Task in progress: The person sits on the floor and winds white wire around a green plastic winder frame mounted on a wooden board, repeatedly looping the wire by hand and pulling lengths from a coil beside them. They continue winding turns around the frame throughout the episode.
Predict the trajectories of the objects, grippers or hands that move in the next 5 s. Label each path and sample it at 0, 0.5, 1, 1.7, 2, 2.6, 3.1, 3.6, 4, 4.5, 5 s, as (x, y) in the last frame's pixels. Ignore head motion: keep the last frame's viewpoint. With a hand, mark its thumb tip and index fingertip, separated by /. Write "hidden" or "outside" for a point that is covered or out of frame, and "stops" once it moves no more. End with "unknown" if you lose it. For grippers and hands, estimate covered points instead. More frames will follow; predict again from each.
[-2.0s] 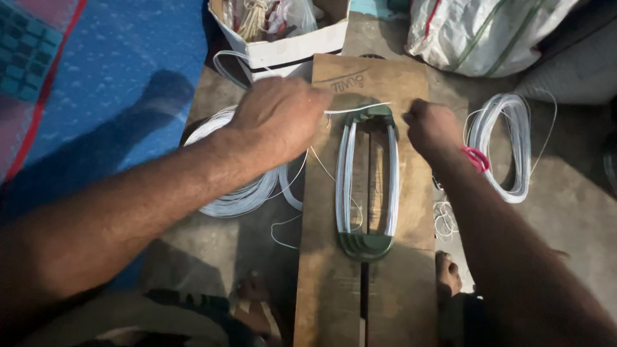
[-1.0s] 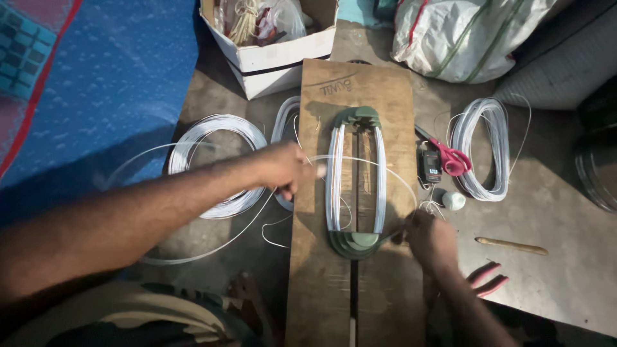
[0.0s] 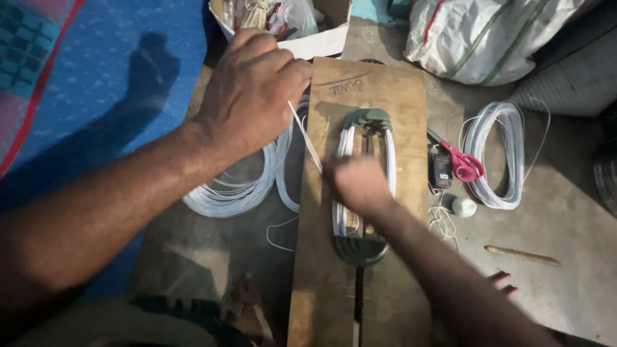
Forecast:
white wire strand: (306, 137) (366, 157) (346, 99) (297, 178) (351, 181) (342, 117) (327, 102) (284, 187) (362, 149) (336, 97) (293, 162)
left hand: (300, 85)/(302, 75) (325, 145)/(307, 171) (300, 112)/(300, 106) (320, 94)/(306, 82) (325, 128)/(299, 147) (281, 162)/(286, 155) (280, 105)/(278, 104) (316, 60)/(307, 57) (324, 191)/(300, 198) (290, 112)/(295, 103) (314, 92)/(309, 83)
right hand: (327, 180)/(332, 174) (404, 244)/(407, 248) (391, 118)/(393, 122) (332, 278)/(328, 265) (397, 263)/(407, 262) (398, 116)/(407, 116) (357, 101)/(359, 98) (341, 302)/(333, 284) (420, 202)/(427, 207) (389, 117)/(388, 110) (333, 228)/(325, 218)

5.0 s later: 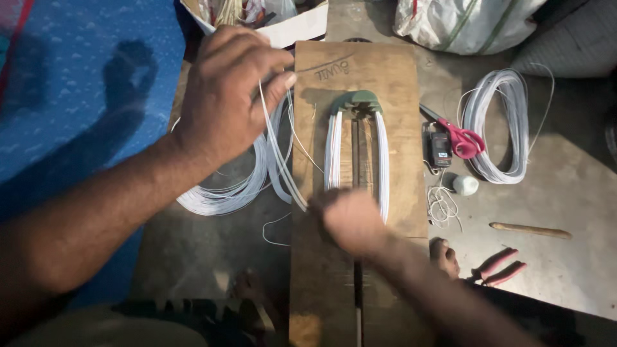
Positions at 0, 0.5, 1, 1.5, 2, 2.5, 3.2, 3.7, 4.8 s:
white wire strand: (278, 154) (352, 140) (331, 87) (285, 141) (359, 142) (333, 84) (273, 180) (352, 136) (278, 173)
left hand: (285, 80)/(278, 71) (319, 170)/(305, 186) (277, 97)/(269, 101) (285, 79)/(277, 73) (310, 138)/(305, 163) (279, 106)/(276, 108) (287, 88)/(280, 80) (318, 182)/(306, 193) (286, 83)/(276, 74)
right hand: (329, 218)/(320, 208) (404, 206)/(406, 211) (368, 83)/(371, 87) (334, 202)/(333, 199) (404, 220)/(405, 227) (376, 88)/(379, 92) (332, 285)/(326, 271) (411, 174)/(417, 177) (334, 279)/(328, 264)

